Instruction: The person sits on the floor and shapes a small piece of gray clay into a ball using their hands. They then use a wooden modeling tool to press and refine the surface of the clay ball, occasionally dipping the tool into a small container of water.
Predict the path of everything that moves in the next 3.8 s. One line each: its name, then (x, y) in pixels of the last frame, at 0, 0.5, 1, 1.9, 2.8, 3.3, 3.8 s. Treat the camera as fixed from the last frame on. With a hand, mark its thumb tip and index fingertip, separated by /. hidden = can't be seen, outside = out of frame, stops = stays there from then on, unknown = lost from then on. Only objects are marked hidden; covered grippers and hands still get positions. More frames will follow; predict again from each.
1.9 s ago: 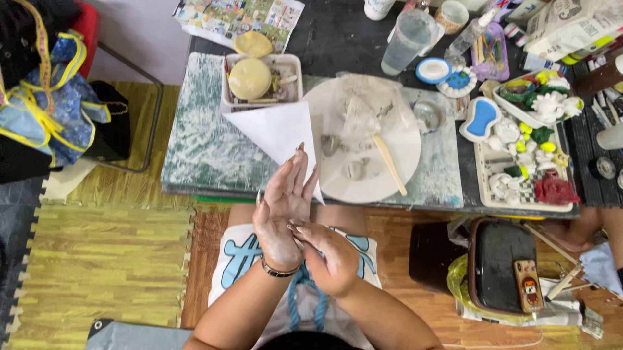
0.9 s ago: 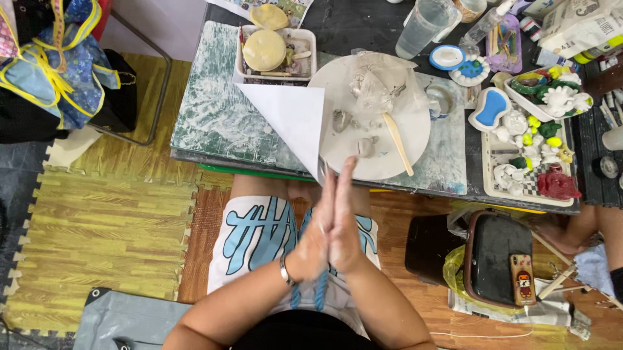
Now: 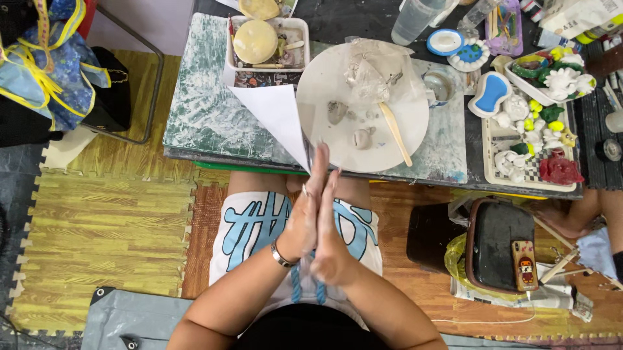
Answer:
left hand: (308, 196)/(318, 152) (318, 202)/(332, 152) (341, 224)/(336, 163) (348, 254)/(354, 190) (315, 221)/(340, 167) (311, 215)/(342, 154) (324, 216)/(330, 164)
right hand: (318, 265)/(334, 180) (334, 263)/(364, 171) (362, 231)/(383, 157) (384, 232)/(409, 160) (333, 280)/(367, 196) (292, 314)/(334, 217) (335, 282)/(359, 195)

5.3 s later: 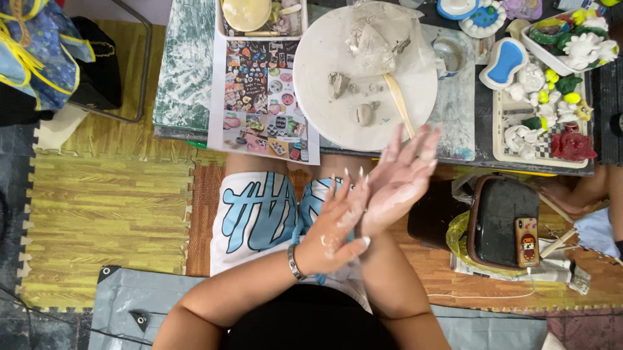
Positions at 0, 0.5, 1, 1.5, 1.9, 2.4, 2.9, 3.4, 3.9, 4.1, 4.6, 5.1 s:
left hand: (368, 243)/(366, 188) (365, 243)/(364, 191) (333, 197)/(334, 148) (324, 197)/(322, 148) (361, 253)/(352, 191) (305, 161)/(297, 118) (359, 239)/(347, 180) (317, 205)/(323, 147) (278, 156)/(343, 146) (275, 154)/(344, 145) (257, 164)/(306, 132) (246, 167)/(285, 126)
right hand: (424, 173)/(422, 125) (424, 174)/(420, 129) (330, 217)/(334, 166) (338, 215)/(342, 152) (415, 175)/(418, 127) (308, 255)/(320, 182) (381, 192)/(398, 139) (324, 229)/(341, 164) (333, 202)/(348, 151) (317, 220)/(315, 178) (292, 239)/(296, 190) (284, 241)/(290, 185)

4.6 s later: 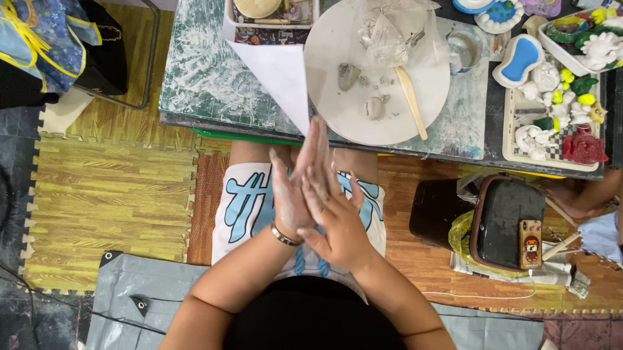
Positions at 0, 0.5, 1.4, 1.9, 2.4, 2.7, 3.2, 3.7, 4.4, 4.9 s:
small gray clay roll: hidden hidden (303, 196) (321, 194) (338, 193) (349, 192) (347, 194) (350, 189) (303, 172) (302, 153)
left hand: (267, 153)/(317, 123) (256, 155)/(297, 115) (257, 139)/(325, 109) (287, 150)/(334, 141) (342, 204)/(349, 202) (339, 195)/(350, 199) (339, 199)/(348, 200) (340, 193)/(347, 190) (290, 170)/(296, 167) (290, 151)/(298, 152)
right hand: (299, 230)/(305, 181) (292, 232)/(300, 176) (310, 205)/(305, 176) (323, 199)/(325, 185) (344, 206)/(350, 190) (347, 202)/(358, 184) (346, 201)/(351, 184) (365, 185)/(352, 176) outside outside

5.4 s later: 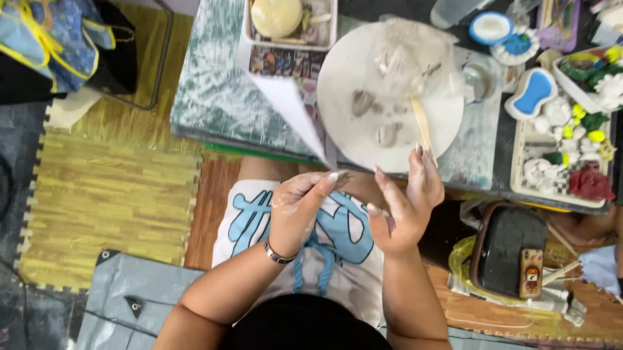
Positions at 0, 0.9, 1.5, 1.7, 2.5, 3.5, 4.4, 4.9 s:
small gray clay roll: (344, 178) (362, 213) (365, 220) (365, 220) (364, 220) (356, 215) (360, 219) (359, 213)
left hand: (331, 183)/(341, 179) (355, 224)/(356, 217) (353, 223)/(362, 219) (353, 224)/(359, 221) (356, 227)/(352, 224) (346, 219)/(354, 219) (351, 222)/(356, 218) (349, 217)/(353, 218)
right hand: (369, 202)/(378, 170) (384, 223)/(369, 191) (370, 220)/(361, 203) (358, 224)/(357, 208) (375, 218)/(355, 207) (357, 218)/(357, 206) (368, 215)/(355, 203) (367, 214)/(353, 201)

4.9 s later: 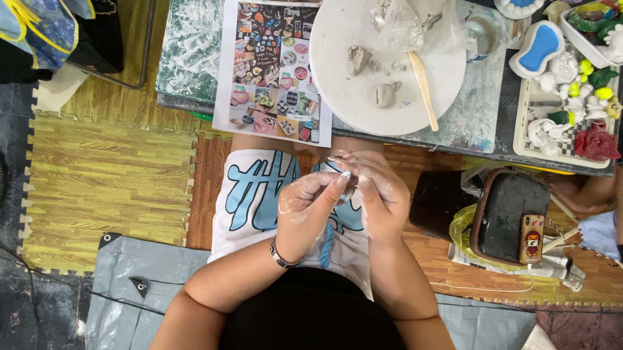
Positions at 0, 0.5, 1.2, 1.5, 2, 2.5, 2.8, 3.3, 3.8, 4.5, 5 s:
small gray clay roll: (352, 180) hidden hidden hidden hidden hidden (387, 185) (381, 190) (380, 188) (377, 185) (374, 187)
left hand: (342, 185)/(347, 186) (301, 166)/(341, 156) (278, 166)/(330, 124) (363, 225)/(379, 163) (309, 191)/(331, 120) (384, 223)/(394, 183) (373, 200)/(381, 163) (375, 199)/(383, 184) (368, 194)/(375, 181) (373, 199)/(370, 189) (372, 201)/(367, 189)
right hand: (360, 179)/(346, 167) (359, 182)/(361, 164) (317, 212)/(324, 167) (370, 175)/(374, 122) (332, 230)/(340, 170) (460, 169)/(428, 111) (446, 163)/(405, 115) (432, 166)/(396, 120) (426, 173)/(392, 123) (429, 173)/(400, 120) (438, 172)/(397, 120)

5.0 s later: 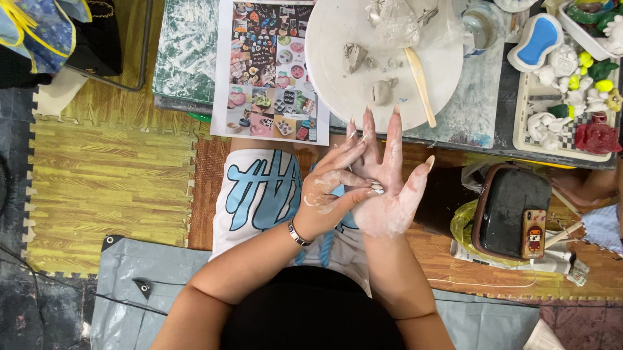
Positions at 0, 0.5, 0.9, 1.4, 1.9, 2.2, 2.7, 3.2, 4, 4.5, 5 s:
small gray clay roll: (373, 183) (376, 192) (378, 200) (377, 205) hidden hidden hidden (374, 136) hidden hidden (402, 153)
gray clay ball: (381, 92) (381, 92) (381, 92) (381, 92) (381, 92) (381, 92) (381, 92) (381, 92) (386, 108) (384, 152) (386, 158)
left hand: (370, 196)/(365, 185) (373, 195)/(370, 167) (384, 214)/(379, 162) (375, 216)/(358, 149) (382, 188)/(379, 141) (369, 202)/(378, 167) (319, 151)/(358, 152) (358, 145)/(368, 120) (379, 125)/(387, 87) (383, 177)/(391, 132) (385, 179)/(392, 135)
right hand: (436, 166)/(395, 114) (430, 165)/(386, 115) (447, 164)/(404, 109) (450, 170)/(408, 113) (399, 170)/(374, 129) (389, 161)/(391, 127) (333, 189)/(338, 156) (388, 149)/(390, 144) (427, 143)/(434, 128) (416, 168)/(418, 153) (407, 163)/(412, 158)

